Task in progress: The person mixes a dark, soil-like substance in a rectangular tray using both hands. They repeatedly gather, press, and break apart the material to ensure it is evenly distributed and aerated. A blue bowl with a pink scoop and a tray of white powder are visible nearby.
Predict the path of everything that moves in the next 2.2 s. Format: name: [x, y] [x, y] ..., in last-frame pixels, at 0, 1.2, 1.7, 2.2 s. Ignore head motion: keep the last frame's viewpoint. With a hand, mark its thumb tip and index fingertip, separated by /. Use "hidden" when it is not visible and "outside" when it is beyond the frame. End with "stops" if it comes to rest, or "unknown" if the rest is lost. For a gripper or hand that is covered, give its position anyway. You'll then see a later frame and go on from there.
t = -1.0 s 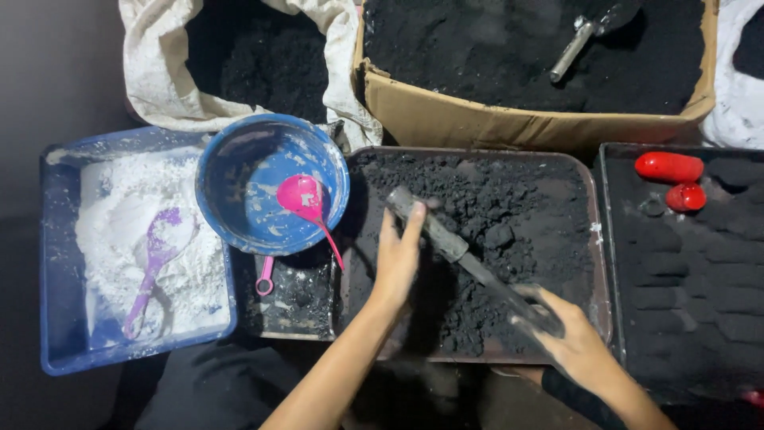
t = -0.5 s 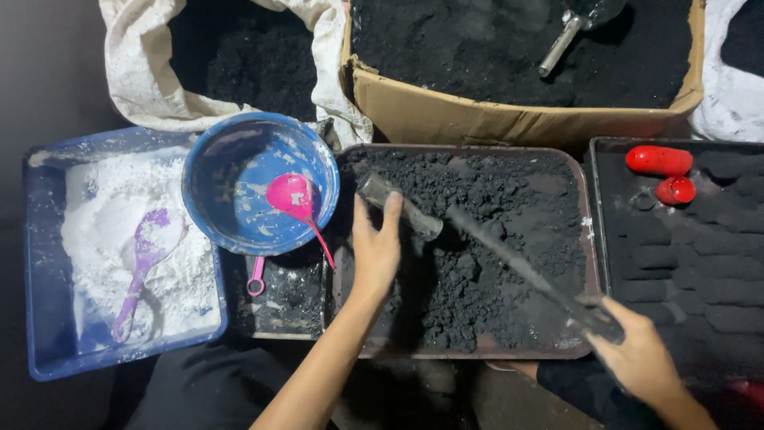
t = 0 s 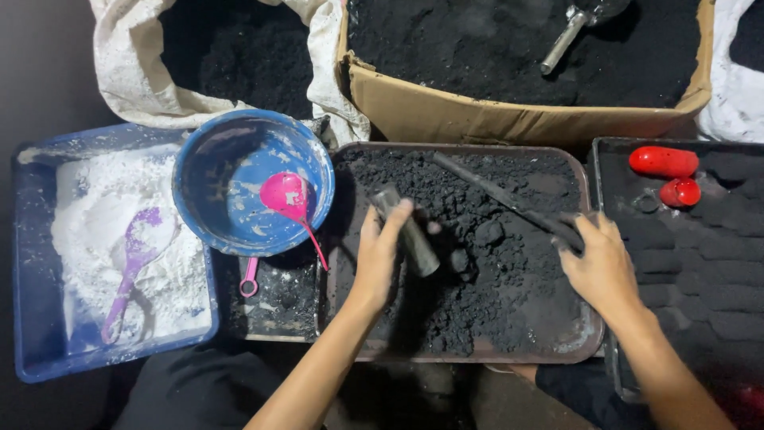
metal tube mold: [406, 233] [456, 232] [450, 235] [454, 239]
left hand: [406, 204]/[408, 197] [445, 270]/[425, 231] [439, 269]/[443, 215] [471, 281]/[450, 277]
right hand: [560, 247]/[566, 223] [490, 222]/[488, 221] [451, 243]/[453, 241] [485, 233]/[488, 216]

